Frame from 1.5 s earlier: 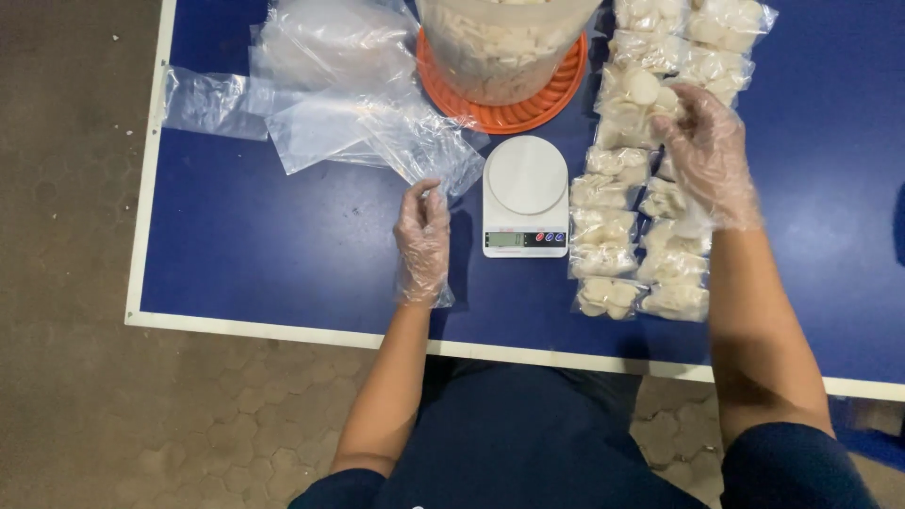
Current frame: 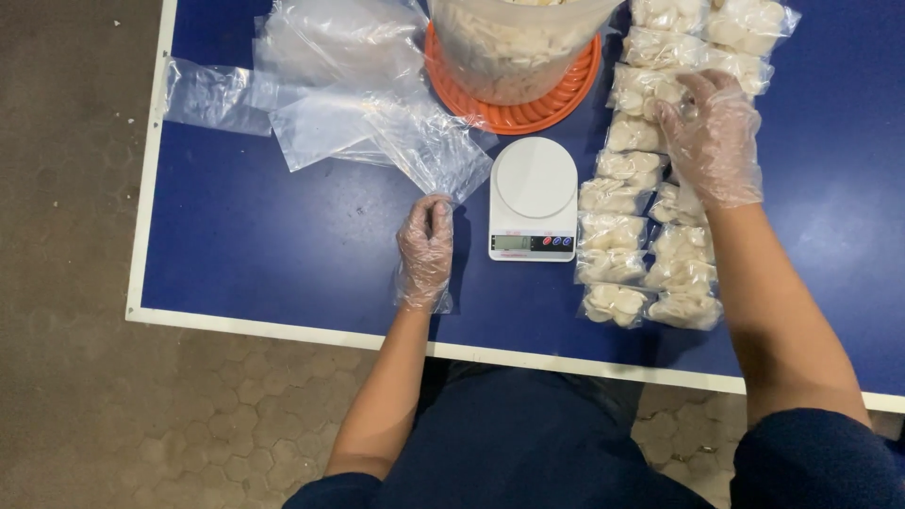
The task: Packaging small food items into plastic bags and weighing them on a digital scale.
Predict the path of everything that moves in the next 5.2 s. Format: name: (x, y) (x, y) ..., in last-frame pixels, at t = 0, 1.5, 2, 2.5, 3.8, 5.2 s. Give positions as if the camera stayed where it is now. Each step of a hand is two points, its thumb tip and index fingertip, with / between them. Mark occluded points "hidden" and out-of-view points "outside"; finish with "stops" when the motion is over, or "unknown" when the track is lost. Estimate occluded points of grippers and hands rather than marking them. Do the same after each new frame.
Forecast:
empty clear plastic bag: (438, 150) (438, 150) (438, 150) (429, 154) (420, 160) (486, 133)
left hand: (440, 207)/(448, 202) (421, 187)/(413, 177) (419, 148)/(383, 123) (400, 139)/(398, 136) (407, 143)/(394, 135) (401, 144)/(402, 134)
right hand: (660, 102)/(682, 78) (709, 85)/(748, 43) (857, 217)/(854, 207) (825, 216)/(826, 215) (825, 221)/(826, 206) (527, 122)/(518, 104)

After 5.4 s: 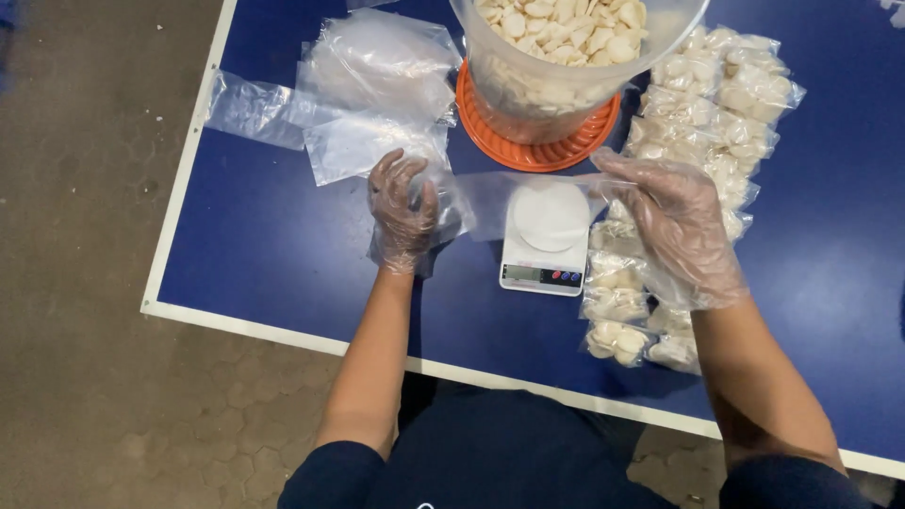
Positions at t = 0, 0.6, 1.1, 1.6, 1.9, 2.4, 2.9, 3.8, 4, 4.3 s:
empty clear plastic bag: (526, 202) (578, 289) (602, 241) (606, 260) (567, 318) (581, 351) (583, 310) (583, 282) stops
left hand: (426, 179)/(422, 169) (570, 294)/(582, 251) (583, 262)/(554, 239) (595, 278)/(573, 261) (559, 293)/(593, 226) (575, 265)/(563, 284) (550, 323)/(586, 208) (582, 298)/(589, 236) (589, 301)/(593, 242) (573, 288)/(581, 243)
right hand: (609, 192)/(600, 172) (602, 265)/(631, 277) (610, 281)/(666, 212) (595, 282)/(615, 266) (600, 305)/(605, 302) (618, 269)/(610, 294) (653, 286)/(650, 295) (662, 313)/(633, 291) (640, 284)/(605, 282) (642, 318)/(631, 263)

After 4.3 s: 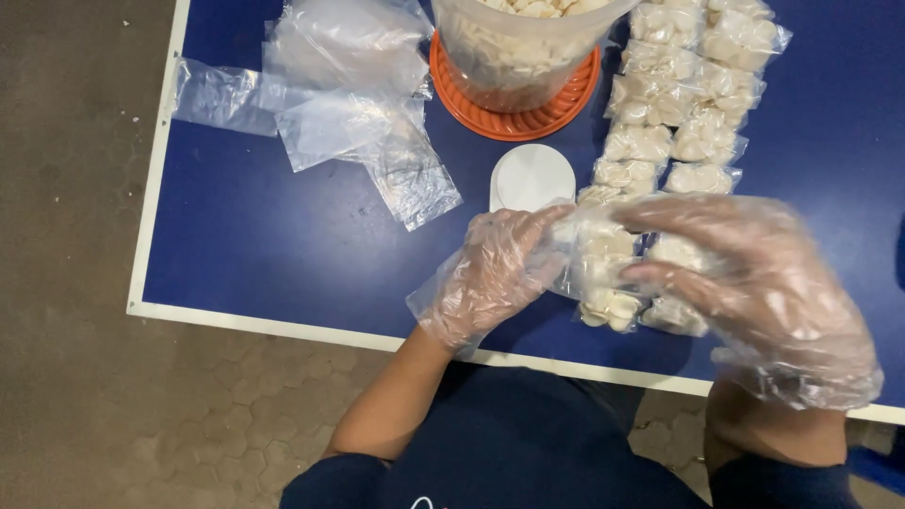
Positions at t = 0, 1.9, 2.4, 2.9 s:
empty clear plastic bag: (568, 252) (547, 247) (540, 278) (552, 247)
left hand: (558, 256)/(564, 209) (559, 257)/(557, 204) (558, 298)/(579, 250) (548, 257)/(554, 217)
right hand: (625, 279)/(612, 223) (566, 261)/(548, 239) (584, 288)/(548, 275) (588, 248)/(570, 230)

